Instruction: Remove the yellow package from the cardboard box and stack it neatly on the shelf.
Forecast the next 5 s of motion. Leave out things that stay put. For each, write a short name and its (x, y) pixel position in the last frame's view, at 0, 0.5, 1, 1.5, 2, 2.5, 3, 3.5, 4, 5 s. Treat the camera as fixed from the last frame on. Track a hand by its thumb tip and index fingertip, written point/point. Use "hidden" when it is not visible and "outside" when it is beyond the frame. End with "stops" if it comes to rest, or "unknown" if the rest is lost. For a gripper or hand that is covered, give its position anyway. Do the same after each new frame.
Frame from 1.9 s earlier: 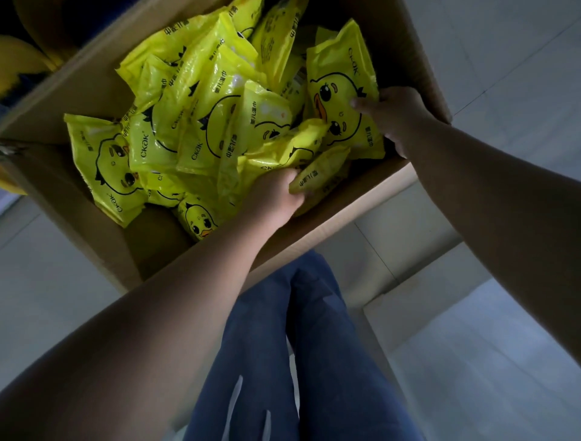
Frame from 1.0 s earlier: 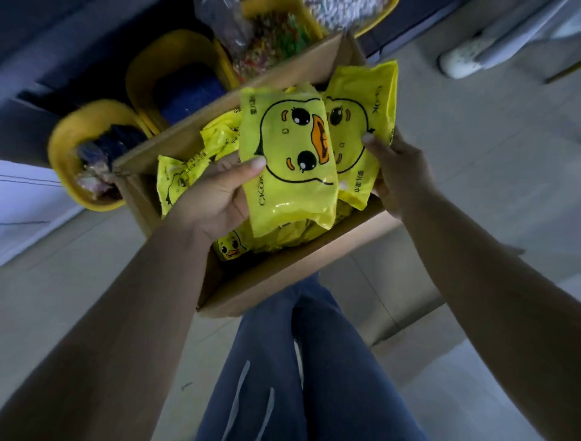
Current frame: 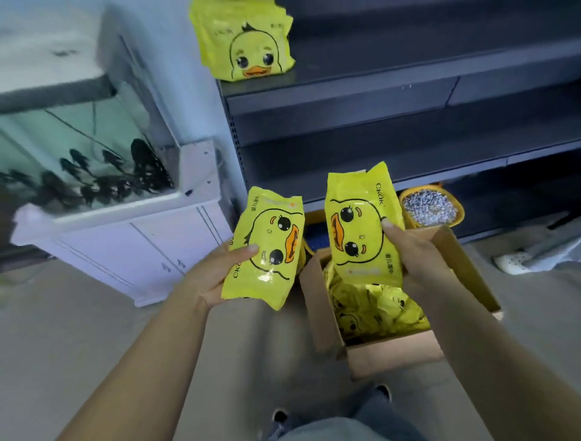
yellow duck wipes pack: (265, 247) (253, 148) (256, 58) (251, 58) (245, 27) stops
yellow duck wipes pack: (363, 227) (345, 158) (342, 49) (321, 57) (253, 78) (259, 80) (257, 78) (258, 76) (255, 79) (255, 68)
left hand: (261, 262)/(276, 242) (259, 153)/(258, 143) (261, 41)/(247, 14) (245, 43)/(217, 4) (255, 72)/(198, 51) (253, 51)/(225, 50) (256, 59)/(222, 56) (250, 52)/(192, 43) (215, 23)/(195, 32) (269, 136)/(263, 139)
right hand: (379, 222)/(367, 226) (359, 132)/(357, 147) (345, 7)/(351, 24) (314, 22)/(323, 32) (240, 32)/(263, 41) (256, 45)/(302, 17) (247, 19)/(284, 9) (260, 38)/(311, 13) (261, 4)/(296, 10) (324, 145)/(329, 134)

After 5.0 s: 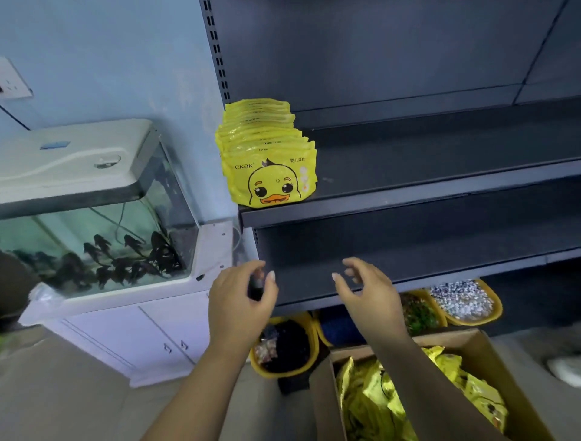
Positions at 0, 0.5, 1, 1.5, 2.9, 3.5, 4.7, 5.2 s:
yellow duck wipes pack: hidden hidden hidden outside outside outside (460, 218) (368, 123)
yellow duck wipes pack: hidden hidden hidden (464, 422) (452, 428) (458, 423) (542, 202) (457, 149)
left hand: (273, 272)/(268, 266) (313, 395)/(305, 383) (372, 438)/(360, 420) outside outside outside (434, 228)/(423, 229) (350, 130)/(332, 129)
right hand: (335, 273)/(340, 257) (410, 424)/(426, 423) outside (507, 419)/(511, 419) (441, 423)/(436, 417) (450, 408)/(458, 416) (544, 190)/(530, 190) (449, 134)/(445, 139)

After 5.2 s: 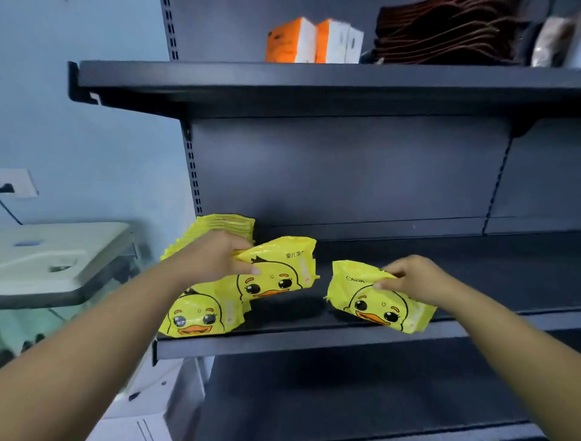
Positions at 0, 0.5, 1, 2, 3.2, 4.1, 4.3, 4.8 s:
yellow duck wipes pack: (277, 268) (292, 225) (296, 218) (293, 220) (293, 220) (293, 220) (293, 220) hidden
yellow duck wipes pack: (379, 297) (349, 272) (329, 251) (319, 248) (281, 236) (285, 236) stops
left hand: (261, 272)/(245, 269) (290, 222)/(285, 212) (291, 218)/(288, 213) (305, 237)/(312, 219) (279, 232)/(279, 217) (300, 304)/(292, 306) (302, 399)/(291, 397) outside
right hand: (370, 282)/(371, 283) (342, 260)/(341, 261) (326, 239)/(324, 235) (319, 235)/(321, 232) (315, 259)/(321, 246) (348, 292)/(346, 294) (356, 369)/(353, 374) outside

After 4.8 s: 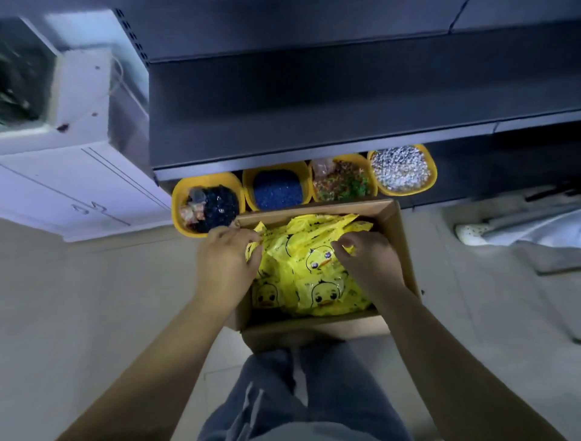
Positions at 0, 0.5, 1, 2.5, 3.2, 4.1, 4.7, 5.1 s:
yellow duck wipes pack: hidden (284, 247) (284, 247) (286, 171) hidden outside outside outside
yellow duck wipes pack: (318, 257) (318, 257) (313, 263) (414, 148) outside outside outside outside
left hand: (259, 244)/(255, 246) (276, 272)/(273, 268) (289, 256)/(283, 250) (270, 152)/(250, 146) outside outside outside outside
right hand: (330, 238)/(337, 240) (319, 252)/(319, 237) (320, 260)/(316, 248) (399, 138)/(392, 130) outside outside outside outside

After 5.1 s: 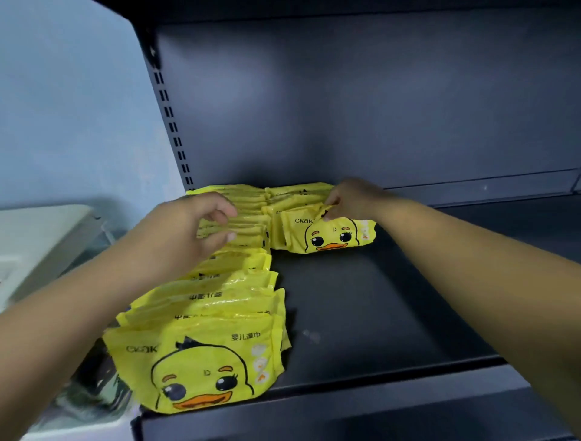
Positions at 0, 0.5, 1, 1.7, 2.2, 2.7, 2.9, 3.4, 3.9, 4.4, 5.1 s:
yellow duck wipes pack: (327, 229) (315, 232) (326, 222) stops
left hand: (237, 232)/(241, 216) (234, 252)/(233, 232) outside/(380, 389) outside outside outside outside outside outside outside outside
right hand: (320, 217)/(326, 208) (315, 200)/(322, 190) (465, 322)/(455, 316) outside outside outside outside outside outside outside outside

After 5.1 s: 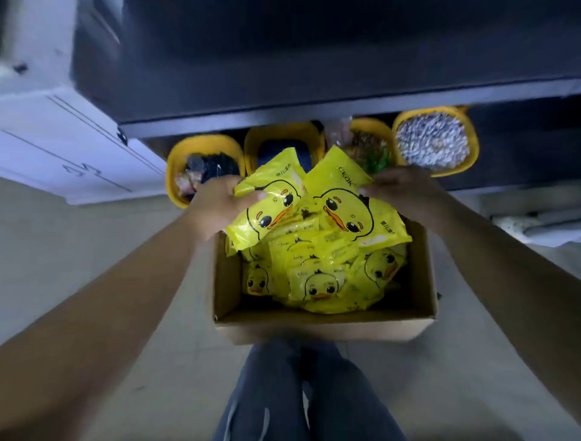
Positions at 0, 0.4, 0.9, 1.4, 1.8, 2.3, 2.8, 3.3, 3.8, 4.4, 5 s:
yellow duck wipes pack: (267, 200) hidden hidden hidden outside hidden hidden hidden hidden hidden hidden
yellow duck wipes pack: (354, 205) outside hidden hidden outside outside outside outside outside hidden hidden
left hand: (268, 189)/(254, 196) outside unknown
right hand: (357, 189)/(355, 184) outside unknown

